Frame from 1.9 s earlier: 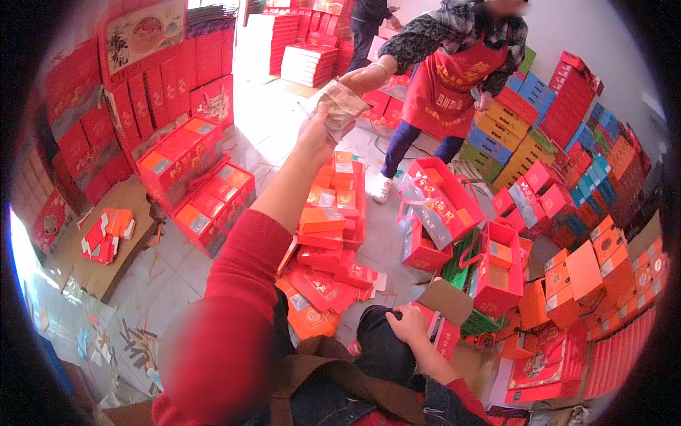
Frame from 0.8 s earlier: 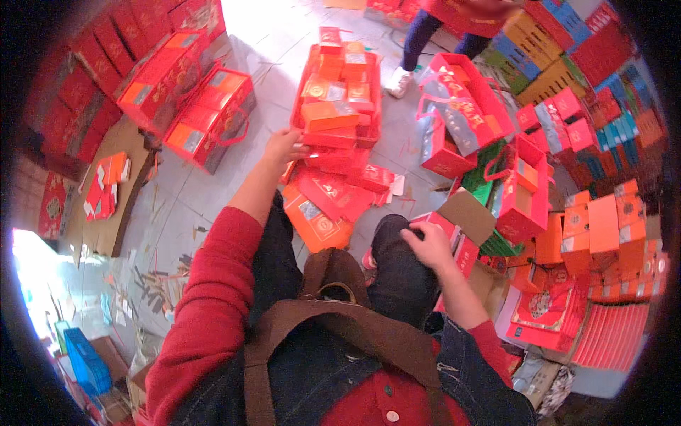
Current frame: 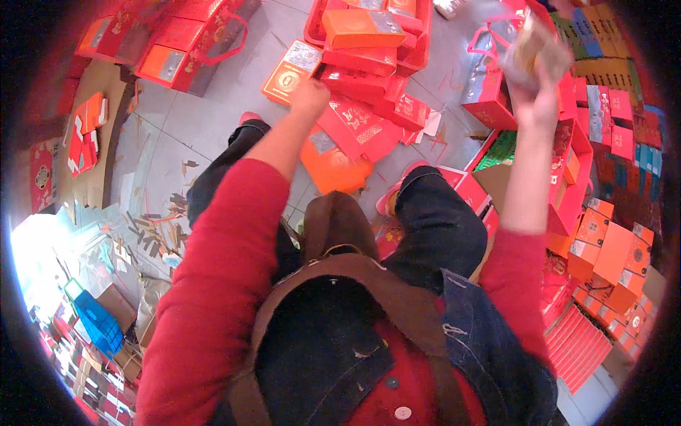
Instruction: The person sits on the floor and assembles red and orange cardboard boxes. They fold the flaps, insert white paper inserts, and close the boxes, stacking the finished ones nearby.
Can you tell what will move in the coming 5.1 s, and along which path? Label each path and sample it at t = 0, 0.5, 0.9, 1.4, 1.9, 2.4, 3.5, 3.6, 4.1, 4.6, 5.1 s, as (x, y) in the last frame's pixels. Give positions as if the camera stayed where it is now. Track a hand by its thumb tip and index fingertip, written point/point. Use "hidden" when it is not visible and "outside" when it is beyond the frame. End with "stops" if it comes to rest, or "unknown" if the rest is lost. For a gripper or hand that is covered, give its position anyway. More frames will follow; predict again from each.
red cardboard folding box: (358, 130) (352, 120) (358, 126) (410, 272) (399, 309) (395, 367) (392, 398) (386, 392) (410, 329) (395, 333) (412, 380)
left hand: (324, 93)/(322, 95) (352, 146)/(355, 148) (341, 131)/(346, 135) (357, 219)/(315, 143) (391, 260)/(392, 236) (344, 378)/(421, 288) (338, 397)/(414, 308) (343, 393)/(412, 304) (390, 289)/(377, 209) (391, 295)/(402, 245) (405, 313)/(415, 279)
right hand: (538, 61)/(537, 49) (444, 290)/(444, 288) (475, 231)/(479, 226) (464, 210)/(463, 190) (435, 277)/(462, 262) (436, 329)/(433, 327) (395, 382)/(386, 361) (402, 366)/(395, 346) (416, 300)/(487, 249) (436, 282)/(445, 241) (469, 333)/(511, 267)

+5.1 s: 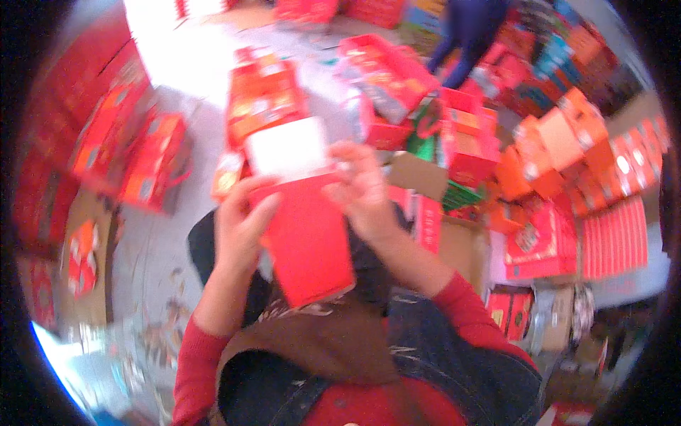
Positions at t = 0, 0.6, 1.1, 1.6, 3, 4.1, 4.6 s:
red cardboard folding box: (303, 234) (303, 241) (315, 253) (314, 260) (318, 258) (311, 261) (308, 261)
left hand: (277, 198)/(275, 181) (273, 196)/(276, 185) (293, 210)/(292, 201) (307, 226)/(275, 193) (314, 226)/(294, 194) (298, 217)/(297, 207) (296, 213)/(297, 209)
right hand: (324, 187)/(331, 149) (316, 192)/(324, 138) (332, 176)/(327, 171) (319, 205)/(308, 201) (317, 212)/(302, 197) (319, 208)/(319, 202) (310, 214)/(309, 207)

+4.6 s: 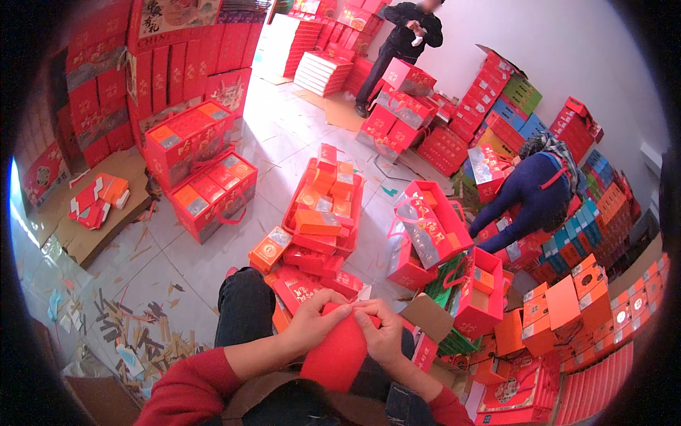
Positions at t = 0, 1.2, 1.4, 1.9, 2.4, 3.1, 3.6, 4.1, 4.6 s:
wrapped snack packet: hidden (387, 371) (378, 369) (405, 357) (387, 371) (380, 391) (395, 376) (384, 376) (366, 325)
red cardboard folding box: (337, 348) (305, 303) (317, 310) (331, 327) (331, 342) (324, 354) (325, 353) (327, 351) (330, 319)
left hand: (346, 311)/(346, 308) (301, 258)/(303, 256) (298, 278)/(302, 283) (304, 294)/(311, 298) (310, 310)/(312, 299) (308, 319)/(311, 316) (310, 316)/(314, 313) (304, 316)/(306, 311) (298, 303)/(308, 302)
right hand: (355, 316)/(357, 310) (391, 358)/(397, 357) (365, 375)/(388, 371) (414, 371)/(414, 341) (399, 381)/(388, 370) (387, 387)/(387, 389) (403, 366)/(401, 369) (393, 376)/(396, 373) (406, 333)/(417, 322)

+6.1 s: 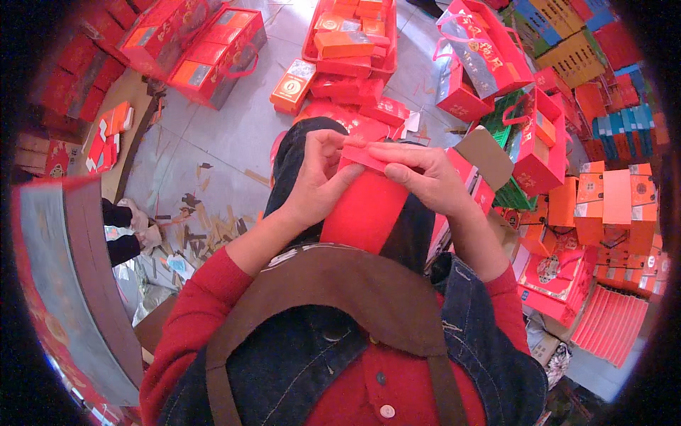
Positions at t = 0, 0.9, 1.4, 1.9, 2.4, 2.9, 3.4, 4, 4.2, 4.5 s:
red cardboard folding box: (367, 202) (371, 203) (375, 204) (374, 205) (360, 196) (331, 121) (289, 79) stops
left hand: (358, 167)/(348, 133) (365, 176)/(368, 146) (373, 181)/(370, 137) (366, 181)/(367, 155) (346, 165)/(344, 152) (315, 146)/(313, 139) (271, 93)/(273, 97) (335, 148)/(335, 147) (340, 143)/(334, 135) (351, 155)/(354, 138)
right hand: (389, 165)/(376, 148) (398, 171)/(394, 154) (381, 162)/(382, 156) (405, 183)/(405, 176) (358, 228)/(379, 185) (353, 158)/(366, 144) (349, 176)/(350, 166) (350, 181)/(350, 171) (347, 185)/(346, 175) (350, 198)/(342, 190)

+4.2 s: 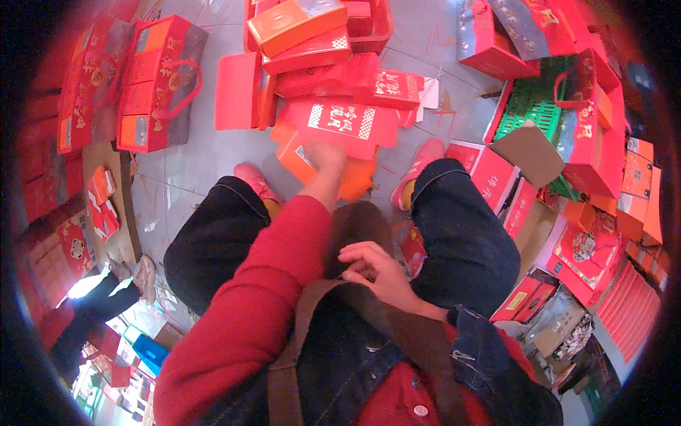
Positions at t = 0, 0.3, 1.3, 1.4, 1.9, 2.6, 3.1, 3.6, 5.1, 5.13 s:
red cardboard folding box: (340, 122) (349, 127) outside outside outside outside outside outside (370, 411) outside
left hand: (339, 141)/(330, 130) (357, 155)/(355, 131) (395, 392)/(396, 397) (381, 385)/(383, 394) (372, 355)/(329, 414) (409, 369)/(354, 399) (389, 363)/(332, 337) (384, 353)/(368, 298) (344, 341)/(356, 305) (345, 335)/(356, 306)
right hand: (345, 276)/(343, 257) (350, 294)/(340, 283) (449, 417)/outside (430, 406)/(453, 415) (418, 393)/(412, 380) (421, 398)/(523, 364) (411, 353)/(509, 302) (393, 348)/(460, 293) (472, 327)/(460, 287) (463, 321)/(454, 284)

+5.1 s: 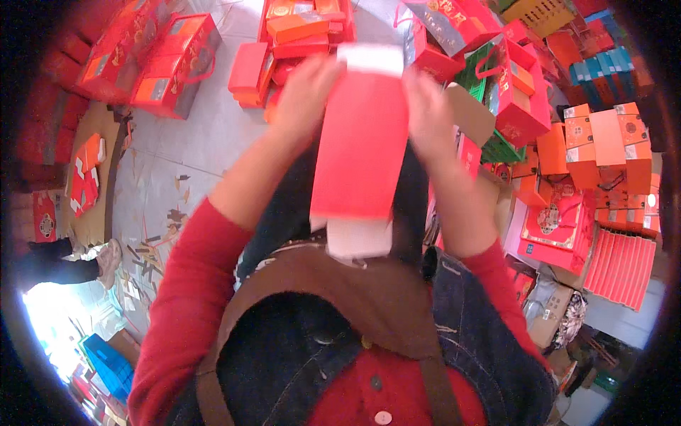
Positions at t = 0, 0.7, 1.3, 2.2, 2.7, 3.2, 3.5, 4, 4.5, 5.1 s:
red cardboard folding box: (360, 147) (362, 186) (366, 194) (376, 193) (371, 196) (365, 204) (362, 202) (364, 198) (360, 195) (353, 195)
left hand: (337, 70)/(341, 79) (346, 135)/(346, 116) (348, 143)/(351, 117) (370, 167)/(355, 117) (376, 174)/(365, 128) (373, 177)/(366, 144) (370, 182)/(366, 139) (363, 175)/(363, 145) (354, 163)/(354, 137) (351, 150)/(345, 132)
right hand: (407, 75)/(401, 87) (406, 183)/(402, 103) (406, 170)/(424, 121) (400, 158)/(387, 128) (390, 163)/(384, 135) (389, 166)/(382, 149) (392, 170)/(386, 145) (397, 172)/(401, 140) (407, 154)/(401, 142) (385, 164)/(383, 152)

